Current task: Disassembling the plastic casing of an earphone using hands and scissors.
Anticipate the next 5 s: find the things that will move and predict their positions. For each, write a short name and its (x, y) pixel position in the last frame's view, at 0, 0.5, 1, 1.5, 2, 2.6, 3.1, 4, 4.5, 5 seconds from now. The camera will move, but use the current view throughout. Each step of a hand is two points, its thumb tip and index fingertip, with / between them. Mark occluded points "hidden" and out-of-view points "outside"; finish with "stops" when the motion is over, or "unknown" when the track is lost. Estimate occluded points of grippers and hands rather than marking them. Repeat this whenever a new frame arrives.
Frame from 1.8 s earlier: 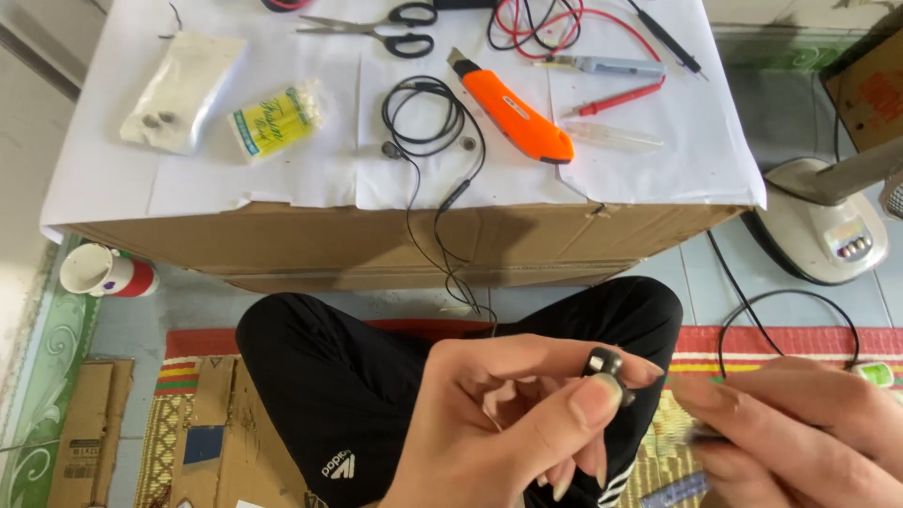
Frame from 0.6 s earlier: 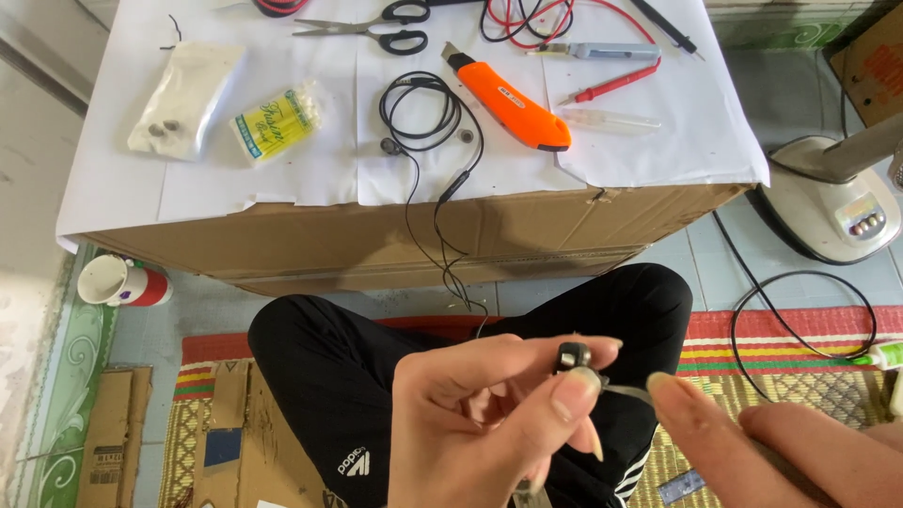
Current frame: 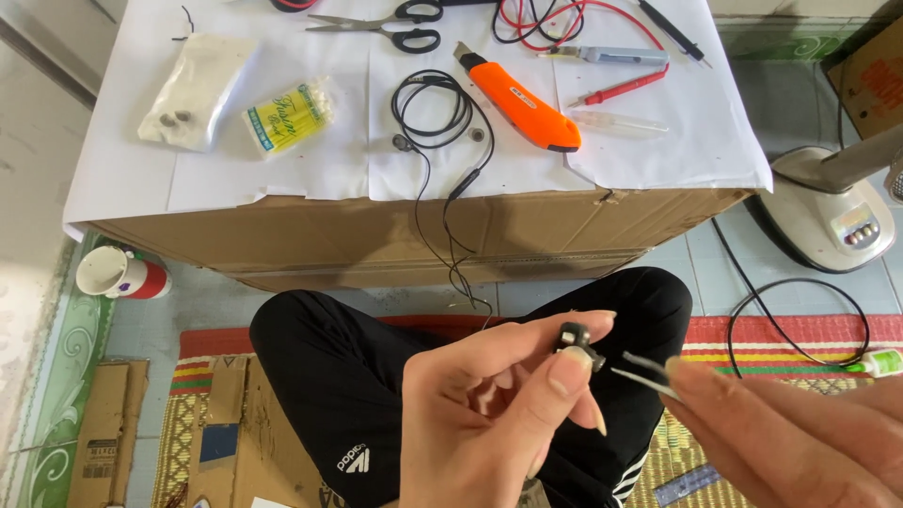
black wired earbud: (576, 340) (584, 348) (584, 353) (588, 375) (574, 425) (573, 462) (565, 470) (585, 398) (581, 384) (576, 378)
metal tweezers: (660, 380) (635, 378) (645, 382) (696, 428) (683, 468) (726, 494) (753, 481) (636, 473) (636, 485) (636, 497)
left hand: (578, 369)/(600, 319) (594, 381)/(606, 332) (599, 390)/(599, 329) (615, 436)/(632, 342) (607, 480)/(658, 400) (612, 502)/(652, 425) (617, 496)/(595, 448) (603, 444)/(569, 414) (581, 429)/(555, 395) (580, 426)/(550, 410)
right hand: (695, 429)/(694, 377) (696, 462)/(667, 403) (655, 414)/(671, 392) (671, 414)/(690, 385) (653, 438)/(679, 419) (660, 466)/(681, 435) (653, 465)/(668, 449) (615, 459)/(631, 418) (611, 462)/(616, 417) (610, 431)/(613, 400)

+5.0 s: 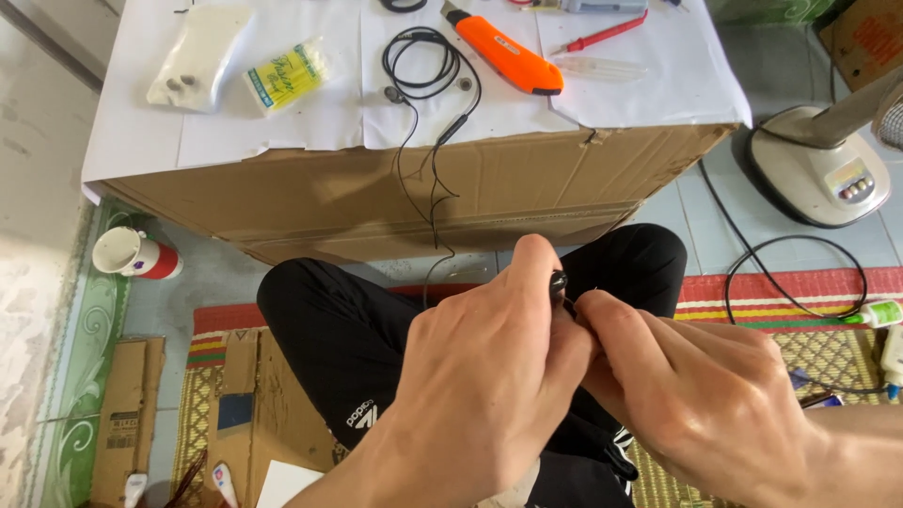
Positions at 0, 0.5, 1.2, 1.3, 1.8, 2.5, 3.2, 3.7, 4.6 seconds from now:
black wired earbud: (559, 284) (573, 299) (593, 297) (593, 303) (536, 302) (527, 253) (545, 242) (548, 285) (561, 291)
metal tweezers: (616, 389) (615, 399) (672, 360) (670, 367) (607, 349) (630, 331) (652, 314) (671, 342) (664, 285)
left hand: (564, 328)/(536, 313) (584, 334)/(563, 296) (626, 334)/(585, 316) (625, 335)/(582, 323) (565, 337)/(530, 349) (538, 268)/(533, 295) (517, 221)/(551, 288) (523, 262)/(576, 285) (562, 269)/(523, 290)
right hand: (594, 340)/(594, 304) (608, 350)/(599, 330) (628, 319)/(640, 309) (631, 321)/(642, 310) (585, 329)/(589, 316) (614, 295)/(611, 280) (560, 308)/(586, 254) (559, 326)/(582, 282) (596, 312)/(579, 280)

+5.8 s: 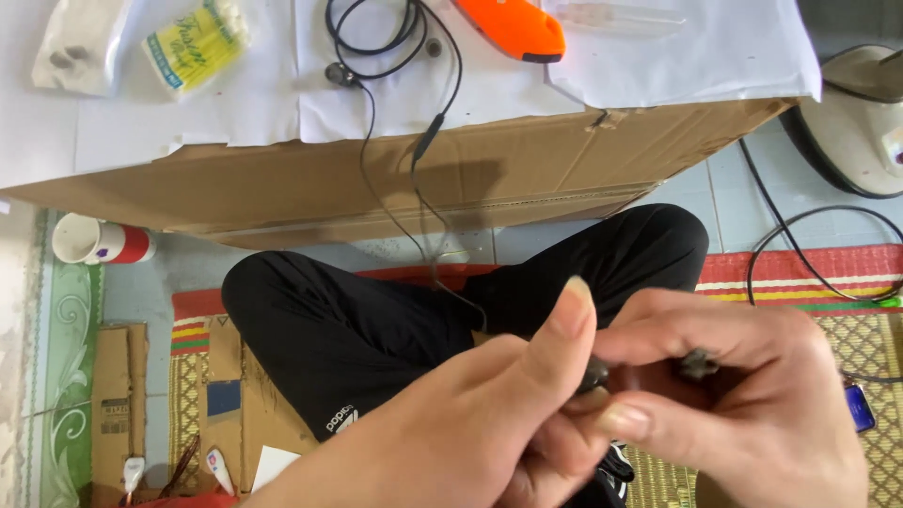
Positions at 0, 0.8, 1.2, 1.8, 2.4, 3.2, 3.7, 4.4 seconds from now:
black wired earbud: (594, 375) (631, 396) (628, 406) (587, 332) (549, 322) (580, 339) (593, 348) (588, 348)
metal tweezers: (696, 364) (763, 412) (747, 426) (725, 394) (650, 409) (627, 395) (694, 433) (680, 439)
left hand: (570, 297)/(531, 468) (620, 428)/(628, 343) (634, 448)/(611, 389) (575, 373)/(611, 283) (542, 340)/(585, 284) (586, 370)/(604, 302) (599, 393)/(623, 314) (597, 432)/(638, 330)
right hand: (616, 419)/(591, 365) (637, 428)/(637, 385) (628, 434)/(634, 381) (715, 407)/(681, 323) (635, 405)/(666, 361) (617, 395)/(655, 365) (646, 409)/(637, 377) (629, 400)/(637, 374)

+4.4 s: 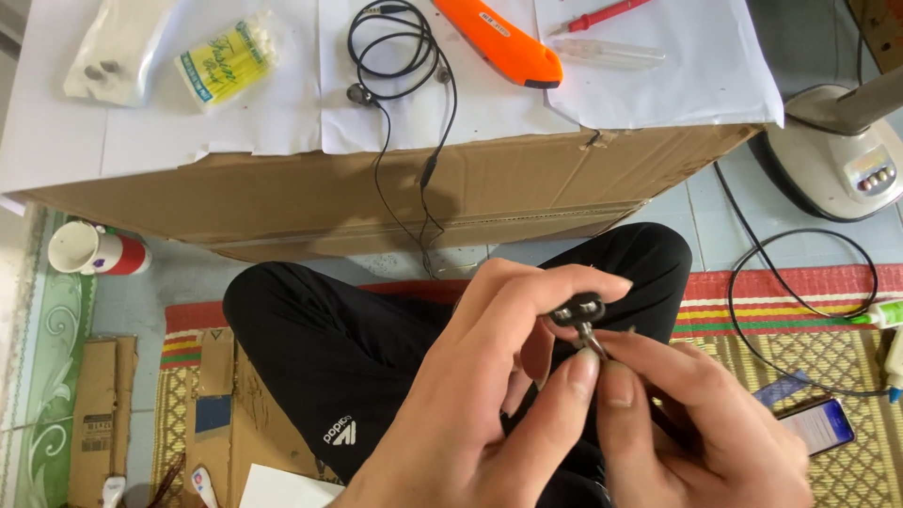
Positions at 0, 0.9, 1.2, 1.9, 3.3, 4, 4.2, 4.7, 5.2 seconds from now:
black wired earbud: (578, 310) (561, 395) hidden hidden (550, 428) (574, 461) (581, 470) outside outside
metal tweezers: (656, 402) (597, 403) hidden hidden (611, 488) (598, 492) (614, 505) (587, 488) (563, 473)
left hand: (587, 378)/(618, 295) (565, 439)/(588, 351) (572, 455)/(591, 408) (560, 474)/(561, 446) (532, 371)/(618, 436) (572, 435)/(638, 465) outside/(640, 506) outside/(640, 494) outside
right hand: (613, 373)/(618, 349) (577, 421)/(580, 388) (585, 414)/(565, 379) (615, 446)/(573, 439) (633, 458)/(608, 460) (603, 461)/(573, 428) (613, 464)/(591, 458) unknown

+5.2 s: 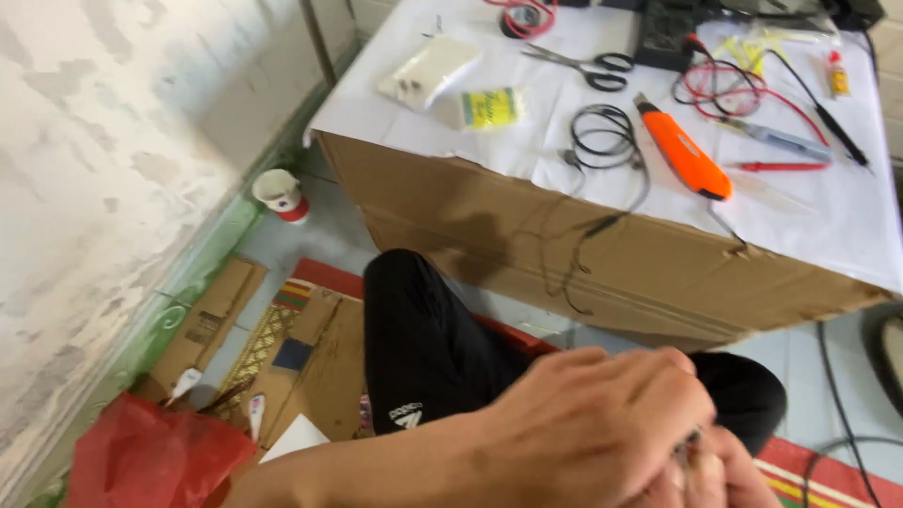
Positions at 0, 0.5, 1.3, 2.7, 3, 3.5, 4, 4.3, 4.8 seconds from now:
black wired earbud: (690, 439) (657, 417) hidden (670, 337) (676, 349) (635, 337) (612, 317) (603, 326) (593, 311)
metal tweezers: (664, 453) (645, 438) hidden (811, 433) (756, 441) (719, 433) (694, 392) (685, 401) hidden
left hand: (677, 452)/(676, 419) (646, 443)/(635, 404) (667, 384)/(643, 371) (801, 473)/(698, 376) (799, 457)/(692, 379) (741, 430)/(640, 363) (708, 402)/(612, 350) (704, 397)/(614, 350) (690, 401)/(611, 334)
right hand: (700, 456)/(669, 438) (658, 457)/(642, 447) (768, 374)/(775, 374) (718, 458)/(855, 390) (723, 452)/(776, 406) (690, 438)/(743, 410) (684, 406)/(706, 391) (673, 403)/(697, 379) (663, 410)/(660, 391)

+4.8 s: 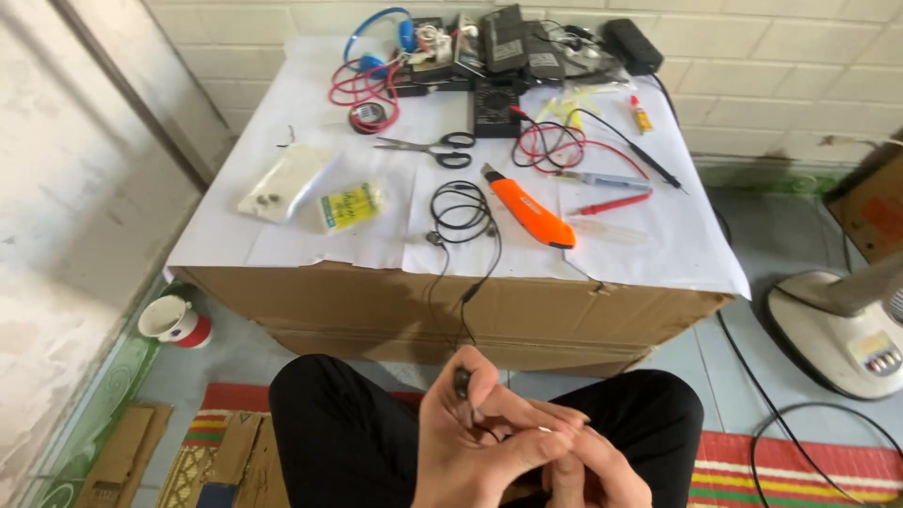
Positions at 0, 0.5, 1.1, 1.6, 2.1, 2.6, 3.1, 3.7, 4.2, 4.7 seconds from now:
black wired earbud: (461, 380) (472, 349) (483, 317) (489, 315) (490, 316) (506, 346) (484, 345) (458, 343) (468, 343) (478, 349)
metal tweezers: hidden hidden (565, 358) (563, 334) (581, 351) (608, 398) (541, 323) (521, 352) (537, 362) (539, 377)
left hand: (558, 445)/(482, 398) (430, 310)/(473, 316) (463, 304)/(484, 291) (478, 329)/(477, 310) (476, 329)/(470, 310) (484, 363)/(491, 339) (441, 306)/(450, 291) (511, 318)/(521, 311) (528, 338)/(531, 334) (525, 345)/(537, 355)
right hand: (555, 451)/(551, 431) (582, 372)/(587, 357) (493, 343)/(502, 321) (509, 328)/(510, 320) (524, 339)/(517, 326) (525, 367)/(535, 345) (499, 349)/(491, 306) (509, 374)/(502, 331) (524, 382)/(524, 352) (529, 388)/(538, 359)

